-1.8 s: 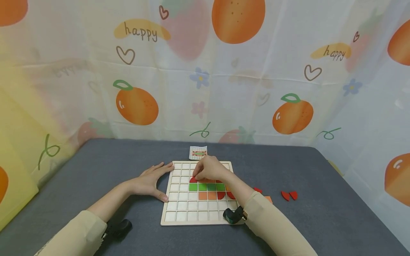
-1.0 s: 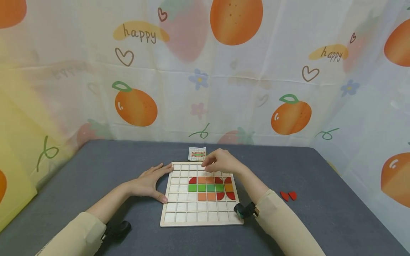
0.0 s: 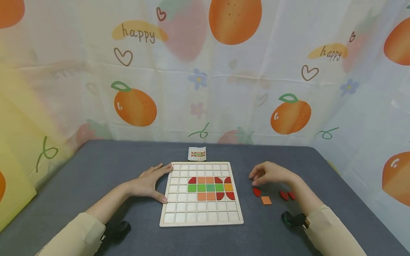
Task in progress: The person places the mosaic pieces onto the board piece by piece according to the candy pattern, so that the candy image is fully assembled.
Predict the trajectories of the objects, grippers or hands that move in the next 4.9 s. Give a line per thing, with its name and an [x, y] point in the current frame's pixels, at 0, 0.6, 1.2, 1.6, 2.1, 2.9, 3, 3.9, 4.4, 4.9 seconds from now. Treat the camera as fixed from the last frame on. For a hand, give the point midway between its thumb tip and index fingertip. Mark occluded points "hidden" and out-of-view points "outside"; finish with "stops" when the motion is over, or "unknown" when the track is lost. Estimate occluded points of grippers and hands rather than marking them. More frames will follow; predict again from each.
red quarter-circle mosaic piece: [257, 192] [257, 191] [256, 191] [255, 188] [252, 184] [226, 181] [218, 180] [192, 192] [193, 196] [192, 196]
right hand: [247, 181] [252, 189] [253, 191] [253, 189] [247, 185] [220, 180] [215, 179] [186, 187] [186, 193] [187, 194]

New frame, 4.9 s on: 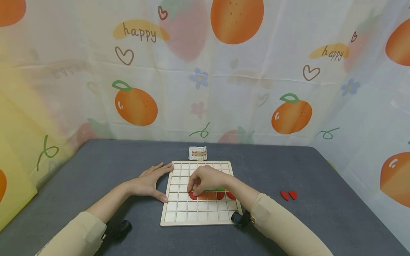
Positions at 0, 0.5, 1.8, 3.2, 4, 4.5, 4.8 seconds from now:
orange square mosaic piece: [267, 200] [267, 200] [267, 200] [266, 199] [258, 195] [244, 185] [228, 181]
right hand: [188, 193] [190, 186] [257, 181] [262, 199] [253, 195] [236, 184] [221, 180]

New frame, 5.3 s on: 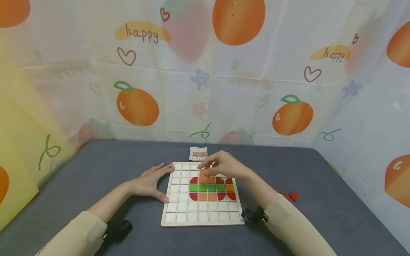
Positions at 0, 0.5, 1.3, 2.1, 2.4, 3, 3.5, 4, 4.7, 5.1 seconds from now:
orange square mosaic piece: [204, 174] [185, 180] [184, 187] stops
red quarter-circle mosaic piece: [294, 196] [294, 196] [294, 196] [294, 196] [294, 196] [294, 196] [294, 196] [294, 196] [295, 193] [291, 187]
right hand: [198, 171] [180, 176] [180, 185] [184, 175] [200, 168] [243, 167] [275, 181] [291, 194] [292, 193] [287, 187]

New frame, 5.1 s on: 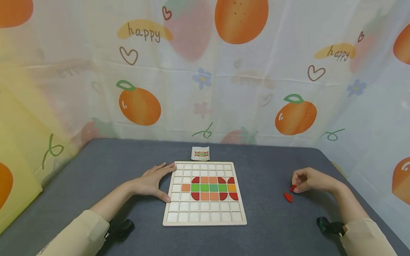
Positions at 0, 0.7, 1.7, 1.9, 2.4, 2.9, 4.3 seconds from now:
red quarter-circle mosaic piece: [293, 188] [263, 166] [216, 164] [209, 162] [190, 164] [186, 177] [186, 180]
right hand: [289, 188] [255, 167] [212, 162] [205, 161] [185, 163] [181, 174] [182, 179]

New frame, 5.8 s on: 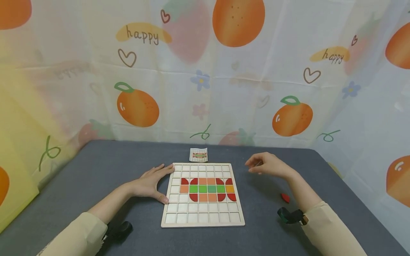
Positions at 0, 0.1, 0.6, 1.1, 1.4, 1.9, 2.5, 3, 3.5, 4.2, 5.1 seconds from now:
red quarter-circle mosaic piece: [285, 198] [285, 198] [285, 198] [285, 196] [285, 196] [276, 190] [262, 182] [246, 178] [234, 176] [210, 172] [186, 186]
right hand: [243, 168] [250, 170] [276, 190] [282, 197] [281, 196] [272, 190] [257, 183] [241, 178] [228, 175] [205, 171] [182, 185]

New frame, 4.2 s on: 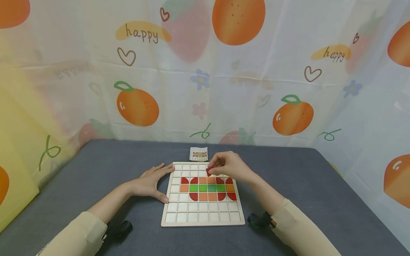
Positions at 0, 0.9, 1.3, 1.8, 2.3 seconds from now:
red quarter-circle mosaic piece: [209, 171] [186, 185] [183, 195] stops
right hand: [205, 170] [182, 185] [180, 193] stops

